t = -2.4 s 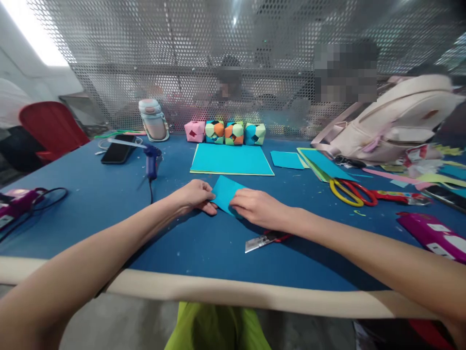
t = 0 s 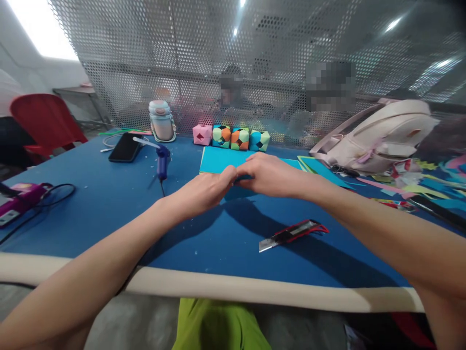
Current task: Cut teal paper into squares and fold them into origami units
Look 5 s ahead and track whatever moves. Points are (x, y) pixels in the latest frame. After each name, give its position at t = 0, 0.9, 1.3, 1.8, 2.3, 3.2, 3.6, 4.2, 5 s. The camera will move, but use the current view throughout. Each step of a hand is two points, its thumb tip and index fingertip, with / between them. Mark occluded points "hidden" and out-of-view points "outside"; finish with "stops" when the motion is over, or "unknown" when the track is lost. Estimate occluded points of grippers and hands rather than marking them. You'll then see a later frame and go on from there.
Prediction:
creased teal paper square: (237, 189) (233, 202) (234, 203) (233, 203) (232, 202) (244, 197) (242, 193) (242, 197) (240, 187)
red utility knife: (293, 233) (293, 233) (293, 233) (293, 233) (293, 233) (325, 190) (333, 196) (333, 197) (324, 199)
left hand: (228, 189)/(232, 186) (224, 191)/(220, 196) (222, 190)/(218, 196) (219, 191)/(214, 197) (224, 187)/(216, 193) (233, 178)/(226, 183) (231, 176)/(224, 181) (229, 178)/(224, 180) (228, 170)/(224, 175)
right hand: (239, 183)/(237, 188) (241, 195)/(251, 199) (245, 193)/(246, 194) (232, 275)/(214, 225) (296, 237)/(280, 219) (323, 199)/(312, 191) (334, 206)/(320, 197) (335, 207)/(324, 196) (334, 209)/(314, 201)

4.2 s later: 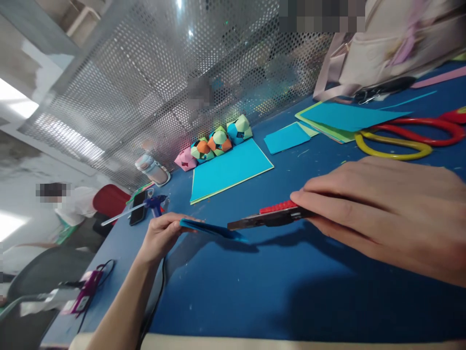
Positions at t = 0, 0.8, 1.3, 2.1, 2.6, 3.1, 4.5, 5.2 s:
creased teal paper square: (213, 231) (211, 219) (225, 233) (230, 237) stops
red utility knife: (284, 214) (279, 216) (282, 217) (281, 220) (281, 220) (282, 222) (281, 225) (282, 229)
left hand: (180, 227)/(187, 222) (183, 214)/(188, 214) (210, 217)/(210, 225) (213, 226)/(227, 213) (214, 226)/(232, 215) (220, 229)/(236, 217) stops
right hand: (317, 213)/(286, 206) (315, 217)/(284, 212) (291, 217)/(280, 214) (290, 223)/(277, 218) (291, 224)/(278, 219) (291, 224)/(278, 219) (289, 228)/(275, 223) (289, 233)/(274, 228)

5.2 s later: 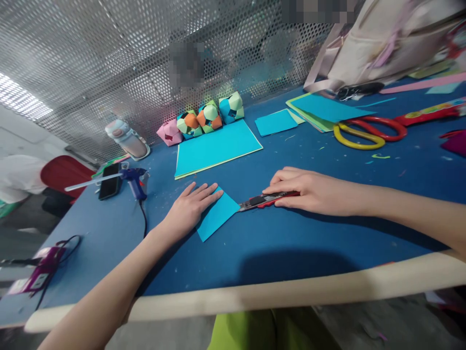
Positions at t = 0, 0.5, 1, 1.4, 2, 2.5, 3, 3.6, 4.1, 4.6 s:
red utility knife: (266, 200) (264, 201) (263, 204) (263, 205) (258, 208) (257, 210) (252, 214) (251, 218) (245, 222) (240, 225)
right hand: (273, 202)/(259, 200) (271, 203)/(256, 201) (269, 206)/(255, 204) (268, 209)/(255, 205) (265, 211)/(251, 206) (262, 214)/(249, 208) (259, 217)/(245, 212) (256, 221)/(244, 216) (254, 224)/(240, 219) (250, 228)/(236, 224)

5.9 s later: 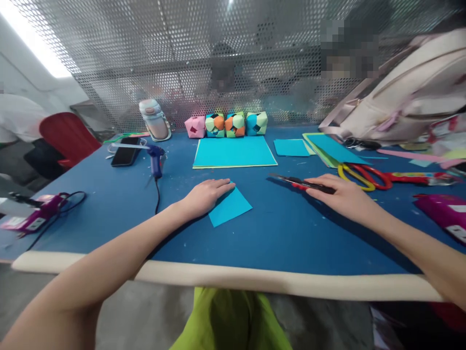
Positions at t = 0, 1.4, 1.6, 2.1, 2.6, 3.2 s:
creased teal paper square: (228, 205) (228, 203) (225, 202) (231, 205) (231, 191) (217, 164)
red utility knife: (301, 185) (345, 186) stops
left hand: (217, 191)/(234, 186) (224, 205)/(225, 182) (223, 204)/(224, 182) (222, 203)/(231, 183) (220, 185)/(222, 176) (208, 168)/(201, 170)
right hand: (308, 190)/(302, 184) (233, 194)/(230, 191) (233, 193)/(226, 188) (235, 196)/(228, 188) (244, 180)/(242, 176) (241, 176)/(240, 173)

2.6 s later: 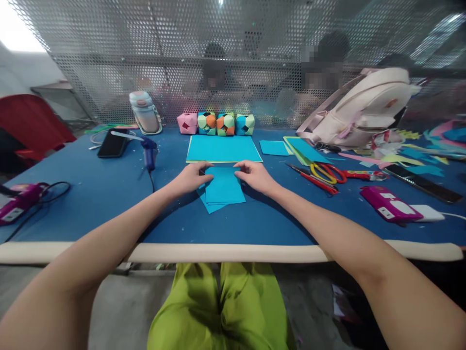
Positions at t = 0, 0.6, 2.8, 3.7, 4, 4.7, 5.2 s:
creased teal paper square: (224, 184) (212, 159) (215, 169) (217, 169) (217, 170) (225, 173) (233, 190)
cut teal paper squares: (215, 201) (215, 201) (284, 142) (282, 144) (281, 143) (277, 147) (277, 147)
left hand: (214, 178)/(215, 170) (204, 161)/(197, 163) (209, 168)/(201, 172) (211, 167)/(204, 172) (211, 167)/(204, 172) (221, 171)/(216, 173) (224, 174)/(217, 178)
right hand: (235, 174)/(233, 170) (233, 170)/(231, 168) (284, 141)/(290, 135) (285, 140)/(283, 141) (276, 138)/(278, 137) (236, 178)/(234, 163) (242, 179)/(238, 174)

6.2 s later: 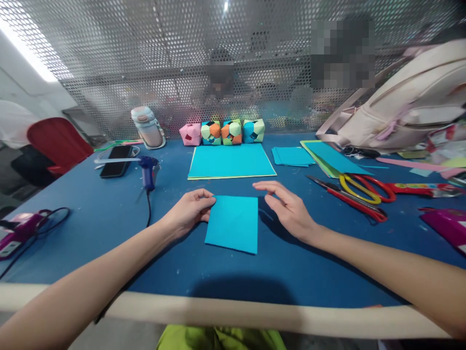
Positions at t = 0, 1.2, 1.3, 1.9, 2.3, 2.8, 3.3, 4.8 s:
creased teal paper square: (234, 223) (235, 231) (233, 228) (243, 215) (251, 220) (251, 221) (246, 234) (247, 202)
left hand: (222, 200)/(212, 201) (226, 202)/(220, 205) (224, 200)/(219, 202) (221, 200)/(219, 205) (220, 214)/(218, 223) (219, 213)/(221, 217) (219, 214)/(221, 217) (220, 207)/(217, 216)
right hand: (266, 196)/(253, 192) (247, 210)/(245, 212) (248, 209)/(245, 210) (250, 203)/(249, 202) (252, 196)/(251, 196) (252, 200)/(253, 199) (256, 232)/(246, 232) (257, 201)/(251, 188)

